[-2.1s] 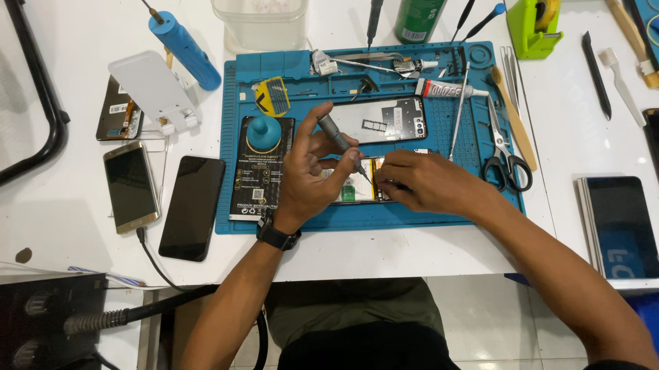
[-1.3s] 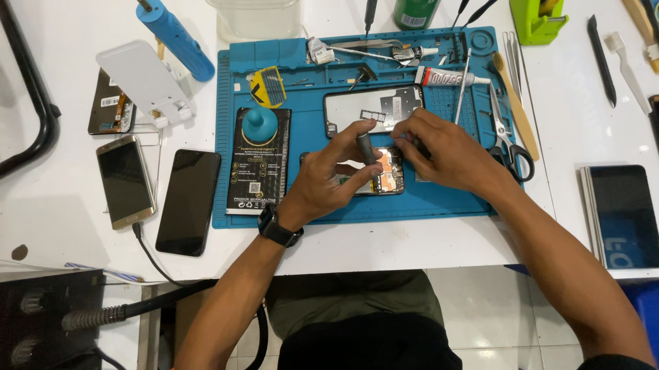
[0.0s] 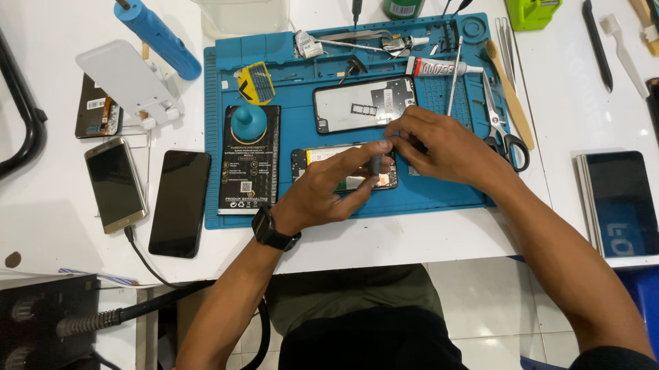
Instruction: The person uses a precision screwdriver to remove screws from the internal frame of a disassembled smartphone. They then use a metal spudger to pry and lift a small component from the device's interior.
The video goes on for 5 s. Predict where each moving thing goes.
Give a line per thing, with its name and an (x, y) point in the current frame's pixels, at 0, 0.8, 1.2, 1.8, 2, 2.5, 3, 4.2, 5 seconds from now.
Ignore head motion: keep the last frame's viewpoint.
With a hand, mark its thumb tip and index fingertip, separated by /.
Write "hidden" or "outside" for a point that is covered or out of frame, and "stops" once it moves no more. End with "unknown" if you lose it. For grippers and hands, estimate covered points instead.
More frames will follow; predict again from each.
gray precision screwdriver: (376, 164) (373, 166) (376, 170) (379, 169) (376, 172) (377, 170) (374, 172) (318, 125) (372, 146)
left hand: (376, 183)/(390, 141) (385, 184)/(384, 146) (393, 185)/(396, 148) (386, 176)/(396, 153) (383, 171)/(393, 149) (379, 170)/(387, 152) (379, 169)/(385, 147) (328, 128)/(291, 86) (382, 163)/(370, 112)
right hand: (393, 140)/(390, 137) (388, 148)/(386, 142) (387, 170)/(387, 161) (386, 179)/(392, 170) (386, 179)/(389, 172) (387, 186)/(388, 175) (378, 193)/(383, 182) (374, 186)/(374, 188) (401, 144)/(395, 142)

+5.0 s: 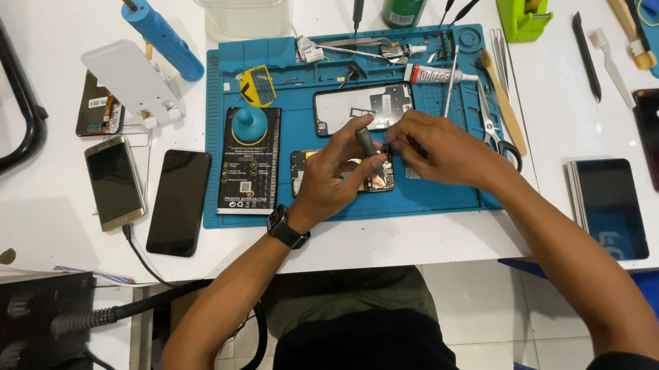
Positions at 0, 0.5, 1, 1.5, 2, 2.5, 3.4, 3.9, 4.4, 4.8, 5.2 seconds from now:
gray precision screwdriver: (369, 147) (372, 150) (380, 153) (398, 166) (400, 165) (402, 165) (400, 172) (370, 145) (321, 106) (313, 104) (312, 107)
small silver and black phone cover plate: (413, 172) (413, 172) (413, 172) (413, 172) (413, 172) (413, 172) (413, 172) (413, 172) (413, 172) (413, 172) (415, 157)
left hand: (379, 164)/(367, 114) (380, 166)/(374, 123) (384, 174)/(385, 131) (401, 179)/(415, 158) (400, 170)/(412, 150) (406, 171)/(419, 152) (397, 173)/(412, 156) (376, 160)/(363, 116) (326, 109)/(288, 69) (317, 107)/(280, 70) (313, 107)/(273, 70)
right hand: (396, 146)/(391, 144) (398, 150)/(392, 142) (397, 151)/(392, 144) (397, 154)/(391, 145) (401, 153)/(392, 151) (406, 158)/(402, 160) (391, 191)/(390, 183) (393, 170)/(395, 174) (412, 126)/(415, 120) (415, 150)/(410, 121) (420, 185)/(413, 138)

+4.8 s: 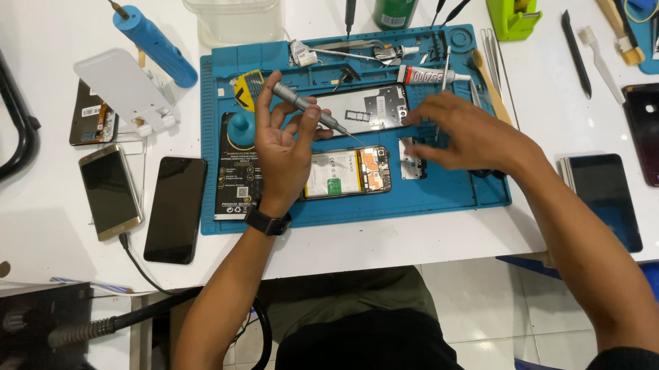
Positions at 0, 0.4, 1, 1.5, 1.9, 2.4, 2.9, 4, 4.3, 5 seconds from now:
gray precision screwdriver: (310, 109) (309, 112) (306, 111) (308, 113) (320, 116) (320, 117) (329, 117) (313, 109) (324, 115) (338, 122)
small silver and black phone cover plate: (412, 159) (409, 159) (367, 169) (368, 169) (370, 169) (370, 169) (373, 169) stops
left hand: (314, 112)/(276, 75) (310, 112)/(270, 76) (308, 112)/(271, 75) (310, 113)/(273, 76) (324, 119)/(289, 77) (323, 119)/(290, 79) (330, 121)/(297, 80) (319, 113)/(281, 76) (330, 121)/(290, 80) (350, 136)/(319, 93)
right hand: (412, 153)/(406, 123) (418, 186)/(410, 140) (385, 194)/(372, 161) (386, 194)/(369, 160) (380, 184)/(371, 161) (379, 187)/(369, 158) (380, 192)/(374, 153) (387, 136)/(388, 127) (381, 146)/(381, 140) (376, 151)/(378, 138)

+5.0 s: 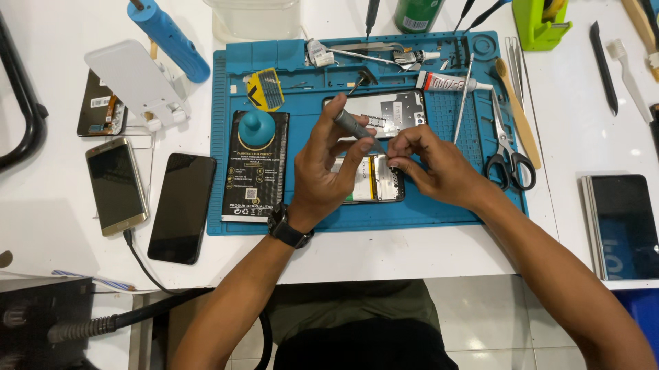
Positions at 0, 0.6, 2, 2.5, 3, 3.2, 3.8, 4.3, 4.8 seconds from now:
gray precision screwdriver: (357, 129) (367, 132) (385, 128) (380, 125) (385, 130) (386, 129) (385, 128) (376, 128) (362, 129)
left hand: (368, 145)/(339, 99) (371, 142)/(359, 99) (385, 140)/(398, 101) (391, 145)/(387, 96) (386, 144)/(399, 104) (385, 146)/(399, 104) (391, 145)/(397, 98) (386, 143)/(379, 91) (382, 148)/(338, 94)
right hand: (391, 160)/(396, 146) (391, 159)/(388, 147) (426, 135)/(419, 127) (407, 145)/(410, 143) (414, 145)/(418, 133) (418, 146)/(423, 129) (413, 157)/(415, 140) (409, 155)/(417, 141) (402, 159)/(410, 146)

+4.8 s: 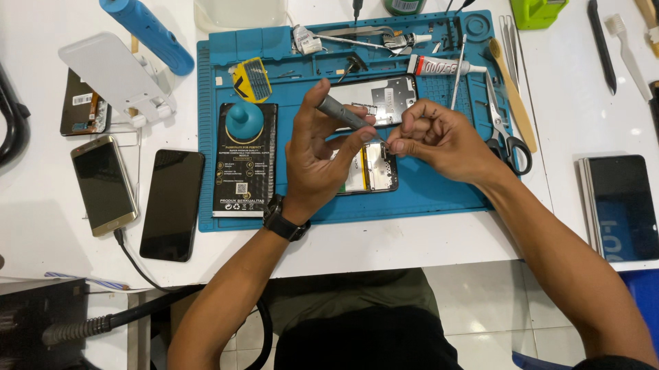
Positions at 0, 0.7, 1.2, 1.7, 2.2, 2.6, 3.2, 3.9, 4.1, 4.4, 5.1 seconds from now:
gray precision screwdriver: (348, 117) (355, 120) (363, 132) (370, 142) (367, 146) (371, 150) (371, 148) (375, 151) (374, 149) (375, 151) (367, 129)
left hand: (369, 137)/(320, 81) (370, 138)/(337, 80) (376, 149)/(363, 96) (379, 160)/(382, 113) (377, 159)/(381, 120) (379, 165)/(386, 124) (380, 164)/(387, 119) (378, 166)/(392, 128) (376, 164)/(390, 123) (380, 167)/(391, 124) (384, 148)/(350, 95)
right hand: (393, 147)/(400, 134) (384, 157)/(392, 145) (387, 173)/(379, 158) (389, 175)/(384, 160) (421, 106)/(423, 101) (398, 112)/(392, 107) (407, 137)/(406, 125) (405, 155)/(407, 134) (406, 152)/(409, 131) (405, 160)/(409, 138) (397, 165)/(400, 141)

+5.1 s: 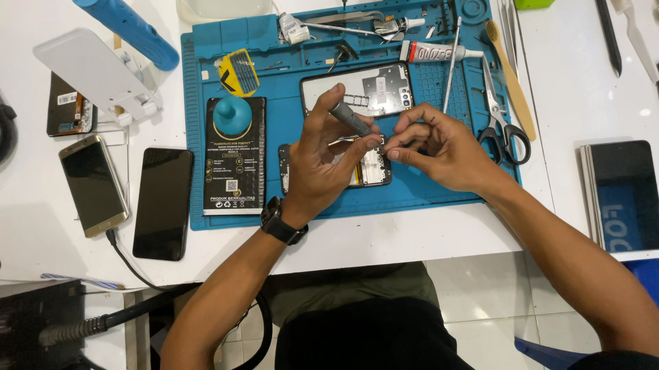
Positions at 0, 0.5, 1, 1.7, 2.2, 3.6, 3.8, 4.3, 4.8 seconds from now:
gray precision screwdriver: (354, 121) (359, 122) (365, 122) (378, 129) (383, 128) (348, 103) (346, 102) (355, 103) (361, 106)
left hand: (373, 141)/(334, 86) (375, 144)/(343, 88) (376, 139)/(361, 86) (384, 152)/(385, 99) (385, 147)/(396, 101) (367, 125)/(331, 63) (368, 124)/(326, 63) (369, 123)/(337, 66) (375, 125)/(355, 71)
right hand: (389, 157)/(392, 131) (389, 158)/(392, 134) (391, 155)/(387, 141) (395, 160)/(390, 144) (397, 162)/(391, 142) (393, 152)/(390, 145) (391, 153)/(387, 144) (395, 145)/(389, 137) (391, 154)/(386, 137)

